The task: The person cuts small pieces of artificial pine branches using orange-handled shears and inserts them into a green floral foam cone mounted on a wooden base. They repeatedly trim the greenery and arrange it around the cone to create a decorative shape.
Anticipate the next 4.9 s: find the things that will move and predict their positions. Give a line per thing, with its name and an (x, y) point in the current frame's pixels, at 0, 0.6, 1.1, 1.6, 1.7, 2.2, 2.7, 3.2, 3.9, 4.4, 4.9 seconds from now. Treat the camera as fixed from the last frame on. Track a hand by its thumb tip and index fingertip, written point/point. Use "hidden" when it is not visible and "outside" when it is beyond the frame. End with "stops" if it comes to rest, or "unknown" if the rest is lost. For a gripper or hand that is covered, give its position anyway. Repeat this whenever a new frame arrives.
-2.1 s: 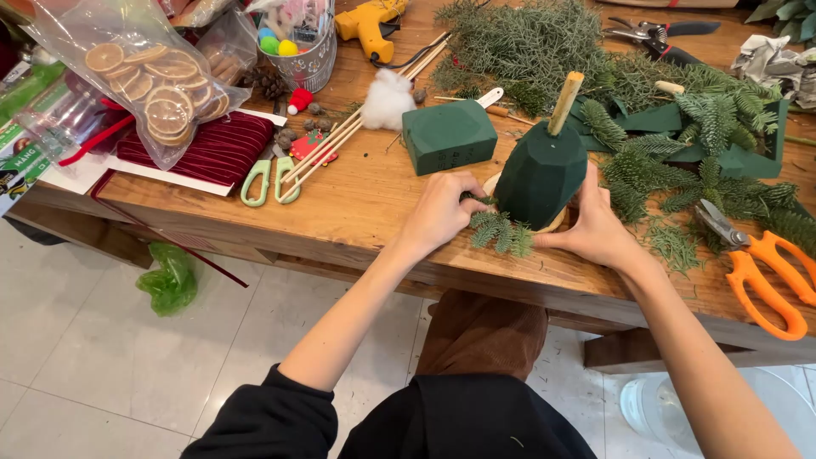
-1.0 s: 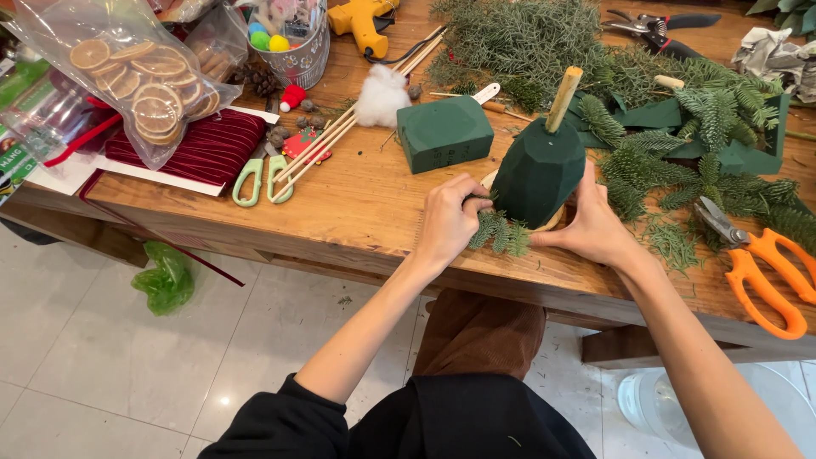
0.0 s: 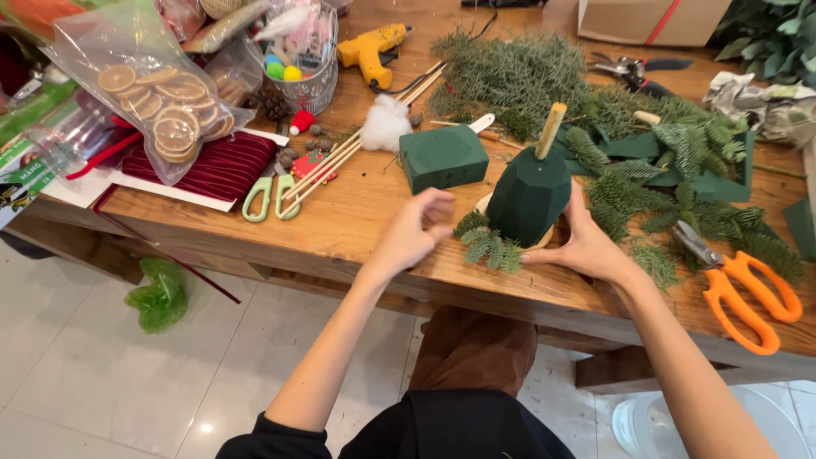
orange-handled shears: (731, 278) (731, 278) (731, 278) (734, 286) (736, 300) (696, 259) (735, 275) (742, 275) (671, 321) (709, 292) (771, 271)
left hand: (451, 232)/(457, 198) (454, 236)/(463, 198) (444, 207)/(455, 187) (781, 252)/(794, 245) outside outside outside outside outside outside outside
right hand: (511, 260)/(551, 162) (520, 268)/(557, 174) (667, 257)/(655, 245) (711, 298)/(731, 262) (712, 302)/(720, 271) (698, 312)/(708, 309) (725, 304)/(727, 272) (728, 307)/(730, 273) (684, 310)/(693, 322) (694, 303)/(737, 264) (766, 281)/(807, 250)

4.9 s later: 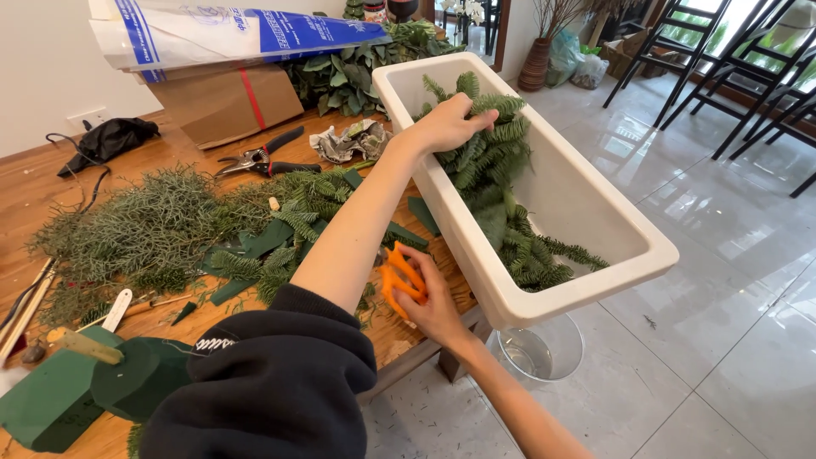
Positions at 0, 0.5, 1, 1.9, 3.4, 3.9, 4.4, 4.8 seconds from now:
orange-handled shears: (396, 274) (403, 258) (411, 262) (404, 275) (307, 450) (333, 397) (355, 347) (398, 304)
long pine sprig: (491, 112) (485, 95) (487, 127) (306, 342) (343, 286) stops
small pine cutting: hidden hidden hidden hidden (269, 391) (283, 354) (290, 332) hidden
left hand: (492, 107)/(484, 129) (512, 67)/(519, 95) (521, 93)/(526, 133) (278, 344)/(279, 339) (262, 405)/(263, 391) (281, 359)/(277, 351) (291, 334)/(291, 326) (327, 303)/(321, 304)
right hand: (395, 287)/(401, 247) (402, 274)/(406, 233) (409, 268)/(411, 229) (393, 279)/(407, 246) (301, 430)/(326, 449) (318, 392)/(355, 403) (337, 356)/(363, 358) (377, 275)/(392, 296)

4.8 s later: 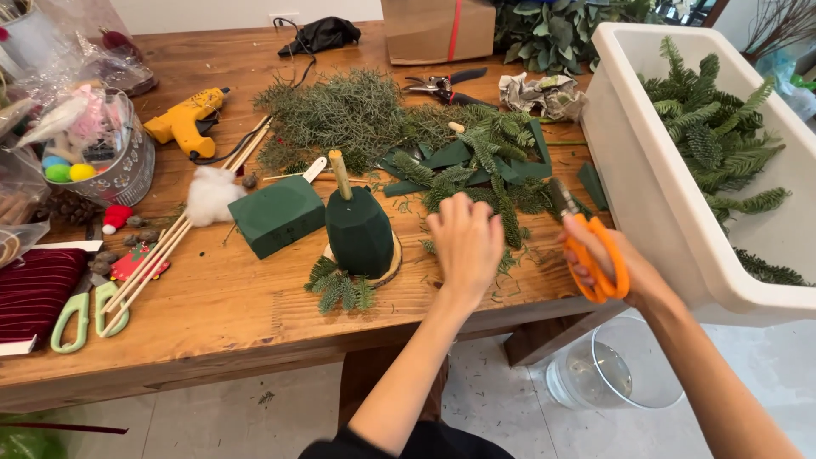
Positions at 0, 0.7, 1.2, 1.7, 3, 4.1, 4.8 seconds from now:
orange-handled shears: (584, 242) (574, 257) (564, 256) (562, 253) (568, 241) (533, 269) (534, 256)
long pine sprig: (509, 219) (518, 189) (529, 189) (532, 201) (518, 204) (491, 213) (479, 197)
left hand: (494, 224)/(488, 223) (500, 216)/(491, 213) (496, 221)/(495, 208) (496, 227)/(498, 214) (526, 218)/(508, 201) (502, 215)/(489, 204) (468, 191)/(469, 187)
right hand: (563, 212)/(561, 239) (549, 232)/(557, 278) (541, 244)/(547, 272) (533, 243)/(551, 271) (530, 227)/(551, 215) (516, 228)/(505, 269) (523, 207)/(508, 260)

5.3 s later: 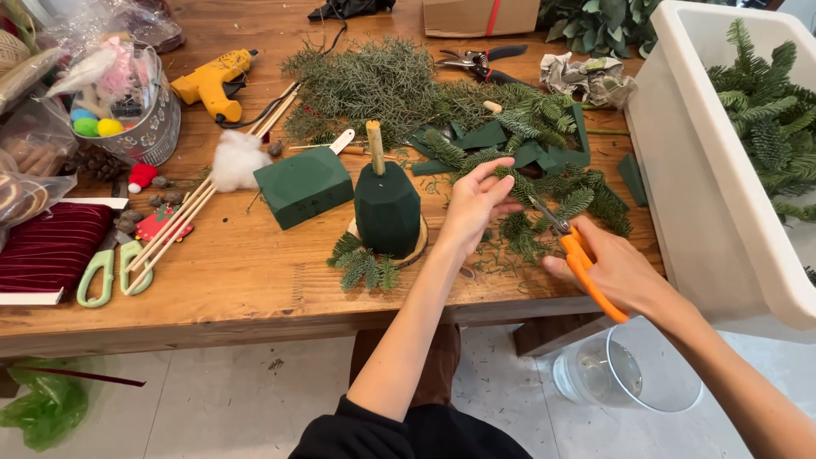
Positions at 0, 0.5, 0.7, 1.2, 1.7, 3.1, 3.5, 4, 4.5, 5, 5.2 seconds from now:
green foam cone on wooden base: (388, 210) (388, 210) (388, 210) (388, 210) (388, 210) (388, 210) (388, 210) (388, 210) (405, 212) (399, 207) (397, 207)
orange-handled shears: (576, 254) (573, 253) (571, 248) (596, 248) (592, 243) (586, 232) (578, 247) (585, 233) stops
long pine sprig: (516, 182) (516, 185) (515, 184) (513, 177) (526, 179) (510, 175) (516, 213) (320, 285) (303, 230) stops
left hand: (512, 181)/(514, 160) (510, 184)/(511, 167) (506, 184)/(507, 170) (502, 176)/(506, 155) (517, 178)/(524, 156) (514, 168)/(508, 159) (513, 204)/(505, 204) (349, 291)/(350, 256) (324, 231)/(327, 223) stops
right hand: (543, 261)/(577, 254) (540, 260)/(566, 251) (540, 256)/(567, 251) (575, 229)/(589, 267) (576, 218)/(580, 266) (552, 239)/(570, 248) (542, 241)/(536, 210) (432, 270)/(433, 246) (425, 242)/(428, 233) (422, 232)/(422, 228) (423, 234)/(421, 226)

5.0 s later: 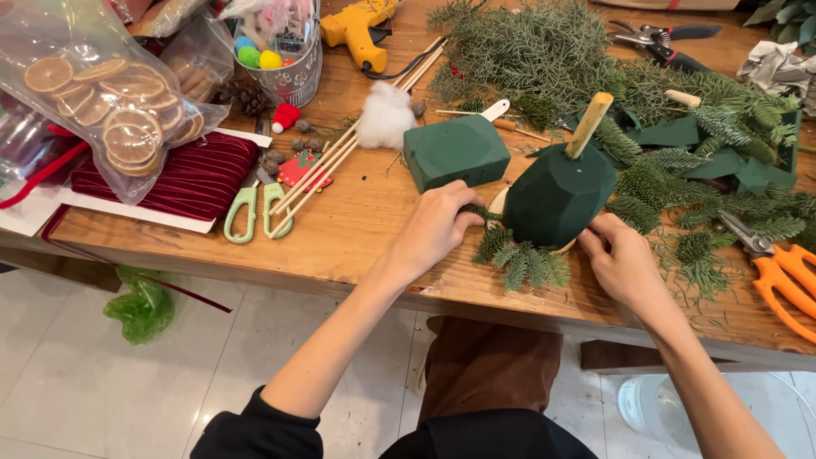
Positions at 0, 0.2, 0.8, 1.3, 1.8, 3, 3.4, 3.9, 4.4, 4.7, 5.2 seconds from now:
green foam cone on wooden base: (557, 196) (556, 196) (557, 196) (555, 195) (555, 196) (527, 202) stops
orange-handled shears: (777, 270) (777, 270) (777, 270) (777, 270) (777, 270) (777, 270) (777, 270) (777, 270) (778, 266) (760, 268) (775, 288)
long pine sprig: (478, 212) (477, 209) (487, 211) (492, 215) (488, 210) (498, 266) stops
bushy pine sprig: hidden hidden hidden hidden hidden (638, 140) (615, 136) (647, 145) (689, 240) (706, 245) (693, 197)
left hand: (480, 216)/(483, 208) (480, 212)/(481, 207) (487, 211)/(487, 208) (495, 211)/(497, 213) (501, 212)/(501, 192) (453, 235)/(465, 213) (437, 235)/(444, 211) (631, 293)/(635, 263) (710, 251)/(639, 220) (721, 259)/(701, 239) (701, 200)/(627, 186)
right hand: (577, 230)/(572, 224) (578, 232)/(572, 222) (581, 232)/(570, 223) (580, 229)/(570, 231) (571, 228)/(563, 216) (587, 220)/(558, 203) (608, 158)/(640, 144) (654, 177)/(660, 174) outside (787, 307)/(797, 251) (768, 292)/(769, 297)

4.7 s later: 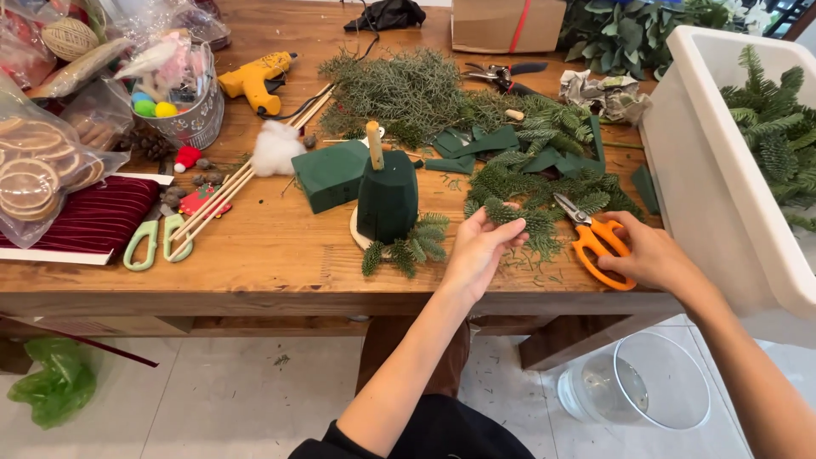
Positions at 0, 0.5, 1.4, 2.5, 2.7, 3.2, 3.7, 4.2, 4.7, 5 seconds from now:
orange-handled shears: (593, 238) (589, 248) (576, 244) (587, 251) (585, 252) (599, 241) (600, 242) (599, 238) stops
bushy pine sprig: (506, 214) (505, 183) (509, 192) (512, 193) (511, 193) (510, 183) (517, 182) (521, 180) (518, 179) (510, 179)
left hand: (523, 225)/(513, 213) (509, 185)/(472, 185) (513, 198)/(485, 188) (522, 202)/(507, 185) (519, 201)/(505, 186) (514, 193)/(497, 183) (528, 192)/(513, 176) (529, 191)/(514, 178) (526, 189)/(513, 179) (514, 188)/(497, 168)
right hand: (601, 261)/(603, 218) (565, 246)/(573, 252) (542, 234)/(577, 258) (550, 265)/(572, 250) (550, 265)/(575, 257) (576, 232)/(595, 255) (574, 242)/(592, 260) (569, 238)/(593, 251) (561, 240)/(578, 249) (567, 251)/(591, 230)

